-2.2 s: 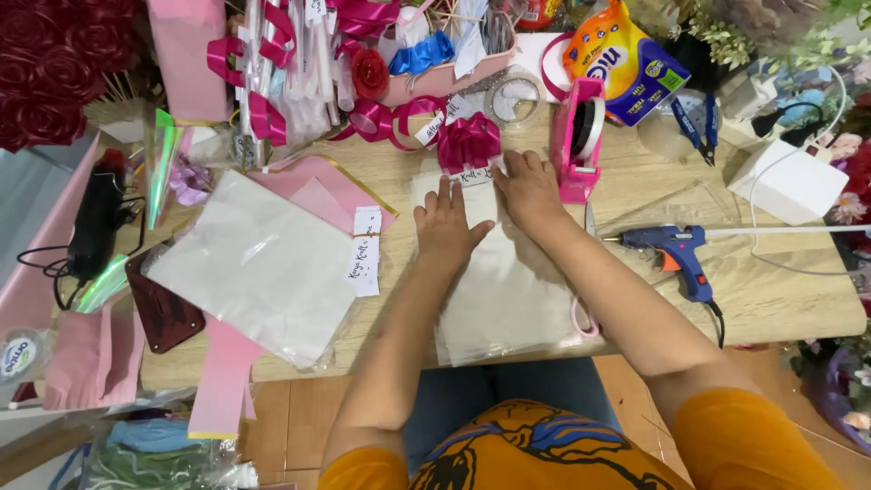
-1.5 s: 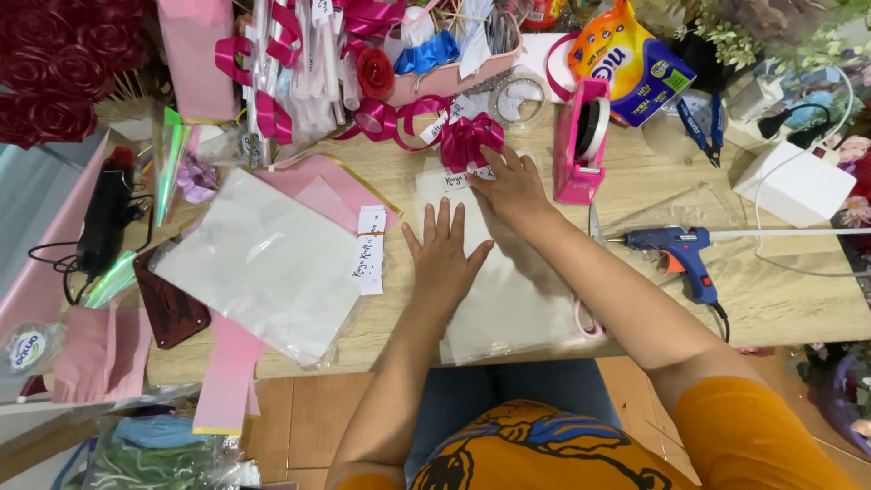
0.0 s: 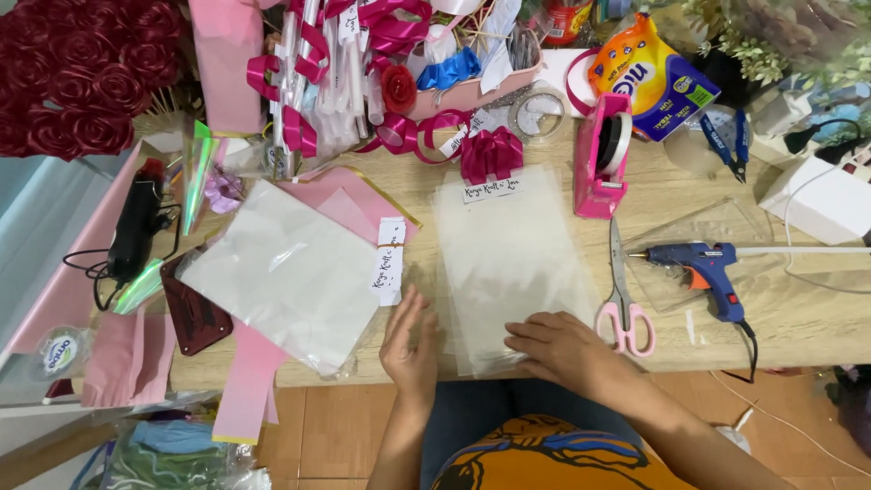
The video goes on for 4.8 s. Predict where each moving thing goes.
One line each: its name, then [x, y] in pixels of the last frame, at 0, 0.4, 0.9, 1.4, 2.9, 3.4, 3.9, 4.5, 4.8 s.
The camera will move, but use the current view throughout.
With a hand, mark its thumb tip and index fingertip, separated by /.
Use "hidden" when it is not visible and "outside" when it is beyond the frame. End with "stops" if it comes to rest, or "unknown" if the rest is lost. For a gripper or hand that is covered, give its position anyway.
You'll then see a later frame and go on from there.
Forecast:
clear plastic sheet with magenta ribbon and label: [509, 269] [507, 263] [496, 268] [515, 249] [518, 271] stops
rubber-banded bundle of white paper labels: [389, 260] [389, 260] [389, 260] [389, 260] [389, 260] [390, 250] [401, 235] [490, 278] [492, 274]
left hand: [431, 315]/[420, 297] [416, 320]/[420, 308] [416, 329]/[422, 318] [498, 258]/[522, 256] [528, 287]/[496, 241] [409, 253]/[368, 239] [415, 260]/[396, 229] [487, 292]/[492, 254] [482, 284]/[494, 254]
right hand: [519, 366]/[508, 340] [527, 355]/[516, 350] [546, 304]/[542, 293] [593, 223]/[587, 214] [546, 341]/[542, 306] [574, 317]/[565, 289] [569, 307]/[558, 290] [518, 340]/[519, 290] [537, 313]/[532, 309]

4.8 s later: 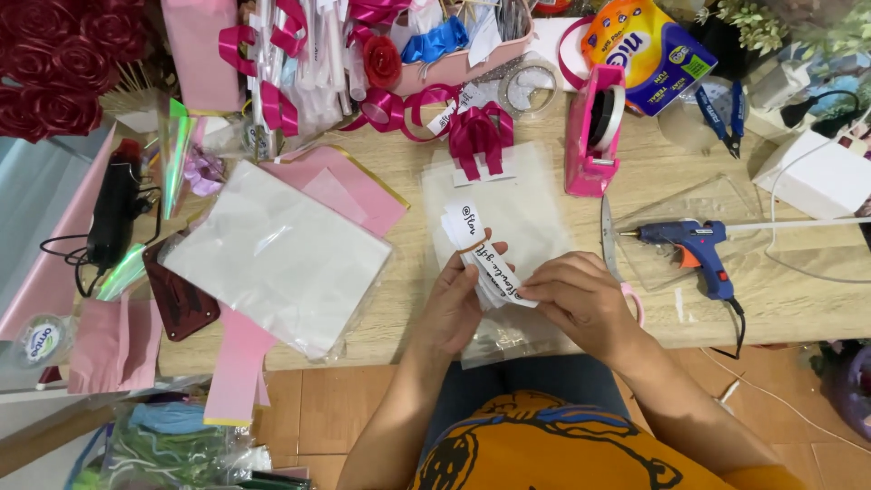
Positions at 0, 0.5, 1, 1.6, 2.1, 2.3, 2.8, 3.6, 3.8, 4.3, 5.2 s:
clear plastic sheet with magenta ribbon and label: [509, 238] [509, 238] [509, 238] [509, 238] [509, 238] [508, 254] [507, 252] [516, 253] [493, 231] [524, 251] [506, 239]
rubber-banded bundle of white paper labels: [482, 256] [475, 271] [465, 271] [395, 246] [348, 243] stops
white paper label with script lettering: [501, 275] [497, 287] [493, 294] [537, 318] [558, 303] [547, 315] [535, 333] [534, 334] [535, 332] [534, 329] [572, 290]
left hand: [472, 267]/[484, 235] [461, 261]/[490, 247] [458, 263]/[477, 249] [387, 231]/[382, 220] [426, 205]/[413, 188] [447, 188]/[431, 157] [435, 174]/[437, 165] [491, 204]/[505, 186] [530, 251]/[543, 242] [509, 221]/[513, 194] [561, 287]/[570, 279]
right hand: [528, 296]/[523, 292] [522, 304]/[520, 298] [512, 327]/[520, 324] [567, 311]/[561, 305] [591, 296]/[586, 287] [571, 302]/[562, 292] [551, 307]/[541, 301] [546, 309]/[537, 303] [547, 302]/[537, 297] [547, 303]/[540, 297] [586, 299]/[579, 298]

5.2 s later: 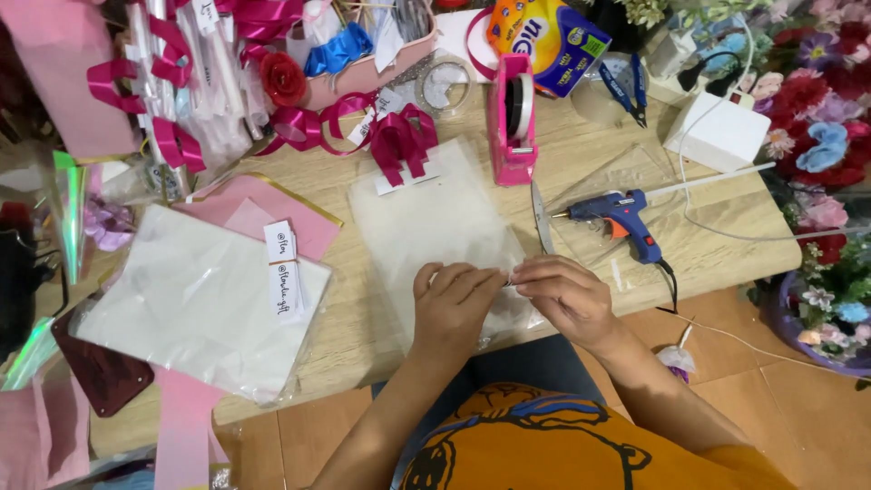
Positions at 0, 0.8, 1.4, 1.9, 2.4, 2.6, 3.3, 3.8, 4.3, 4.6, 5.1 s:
white paper label with script lettering: [506, 280] [510, 263] [519, 239] [518, 237] [514, 235] [512, 233] [493, 220] [478, 211] [483, 214] [481, 235] [471, 281]
blue hot glue gun: [616, 215] [623, 214] [607, 220] [584, 231] [584, 230] [583, 230] [585, 237] [589, 241] [585, 238] [631, 204] [624, 199]
left hand: [497, 279]/[503, 269] [498, 264]/[497, 266] [504, 243]/[508, 231] [503, 245]/[497, 224] [502, 243]/[495, 221] [499, 241]/[492, 219] [481, 230]/[477, 207] [470, 226]/[462, 205] [471, 227]/[475, 212] [469, 246]/[468, 235] [454, 285]/[464, 290]
right hand: [520, 287]/[512, 288] [639, 233]/[644, 227] [609, 245]/[615, 228] [579, 258]/[589, 239] [578, 254]/[587, 239] [577, 254]/[586, 239] [577, 258]/[584, 243] [576, 264]/[585, 249] [578, 259]/[587, 248] [629, 222]/[633, 223] [628, 211]/[637, 221]

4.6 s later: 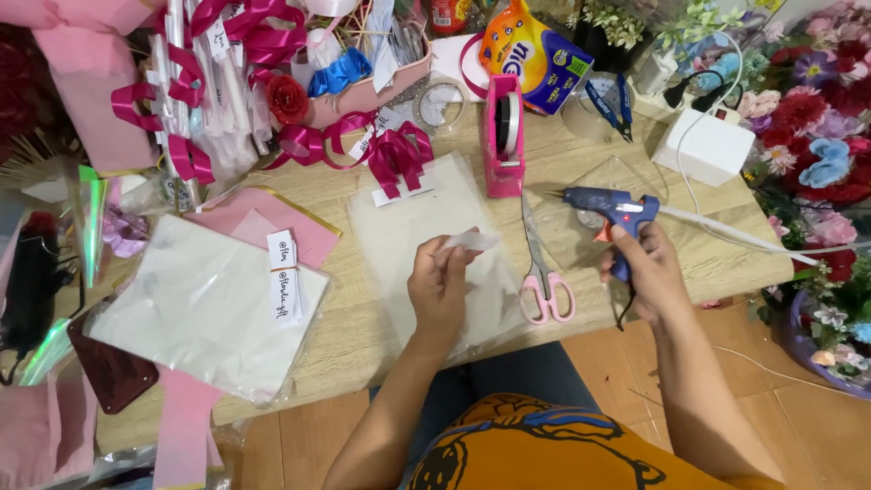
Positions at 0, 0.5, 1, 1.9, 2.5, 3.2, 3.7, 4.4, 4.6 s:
white paper label with script lettering: [470, 241] [459, 283] [441, 296] [443, 312] [449, 313] [462, 313] [461, 311] [398, 194] [399, 191]
left hand: [458, 251]/[458, 240] [443, 287]/[452, 292] [425, 296]/[431, 301] [433, 320]/[440, 319] [435, 324]/[445, 322] [449, 327]/[458, 323] [454, 326]/[458, 322] [420, 244]/[408, 237] [423, 234]/[404, 219]
right hand: [616, 230]/[621, 231] [619, 221]/[628, 231] [603, 257]/[624, 237] [492, 255]/[493, 248] [487, 259]/[484, 249] [476, 270]/[472, 259] [477, 276]/[475, 270] [425, 184]/[429, 178] [424, 184]/[424, 183]

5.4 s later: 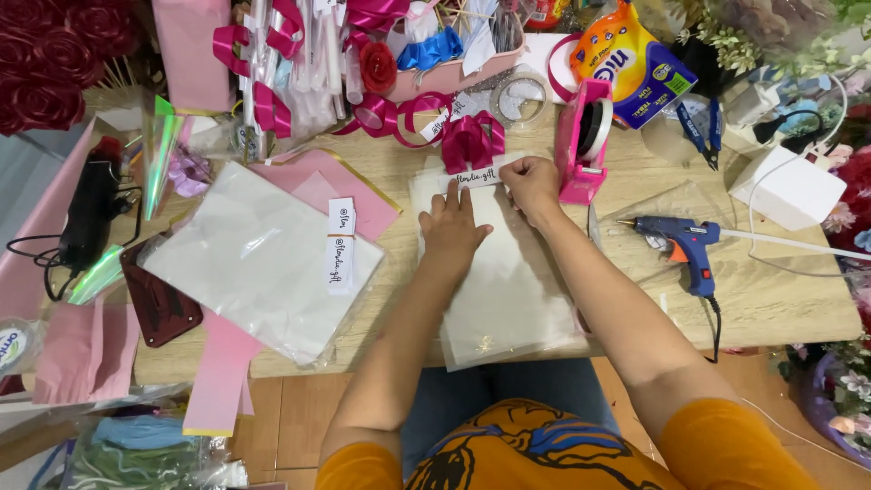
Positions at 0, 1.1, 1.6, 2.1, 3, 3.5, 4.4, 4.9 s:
left hand: [488, 225]/[463, 191] [490, 225]/[462, 189] [494, 227]/[460, 189] [497, 226]/[462, 190] [493, 229]/[452, 187] [489, 223]/[452, 178] [444, 334]/[435, 319] [440, 341]/[452, 324]
right hand: [503, 174]/[502, 175] [502, 181]/[504, 174] [494, 192]/[483, 183] [504, 189]/[496, 179] [496, 204]/[471, 188] [512, 202]/[499, 173] [544, 355]/[536, 310] [559, 318]/[538, 301]

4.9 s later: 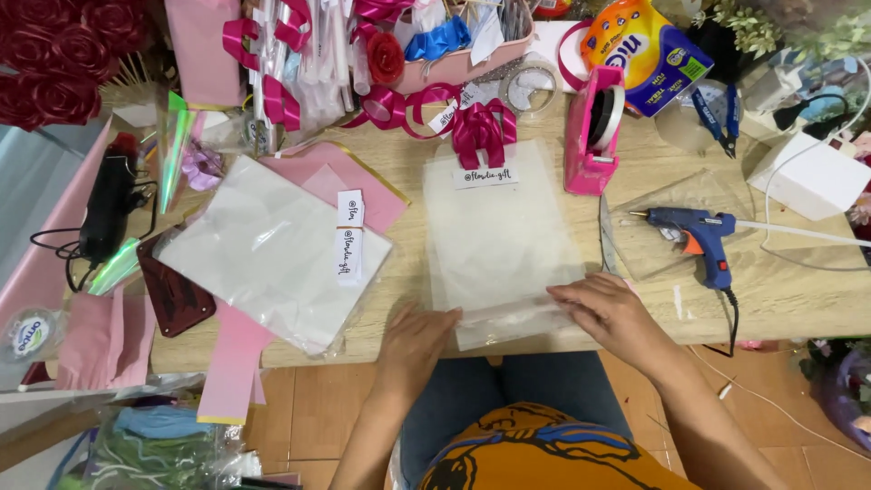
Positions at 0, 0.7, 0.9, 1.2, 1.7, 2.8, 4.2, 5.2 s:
clear plastic sheet with magenta ribbon and label: [498, 245] [501, 220] stops
thin white stick: hidden [526, 202] [523, 226] [519, 264] [506, 262] [505, 262] [505, 263] [516, 257]
left hand: [449, 329]/[461, 313] [531, 305]/[510, 253] [529, 306]/[509, 257] [514, 294]/[498, 253] [470, 279]/[477, 270] [468, 265]/[468, 264] [452, 278]/[456, 274] [489, 266]/[488, 260]
right hand: [570, 308]/[549, 290] [546, 212]/[538, 186] [545, 230]/[547, 174] [539, 266]/[535, 244] [543, 261]/[540, 257] [543, 266]/[546, 261] [553, 260]/[555, 258] [549, 260]/[548, 256]

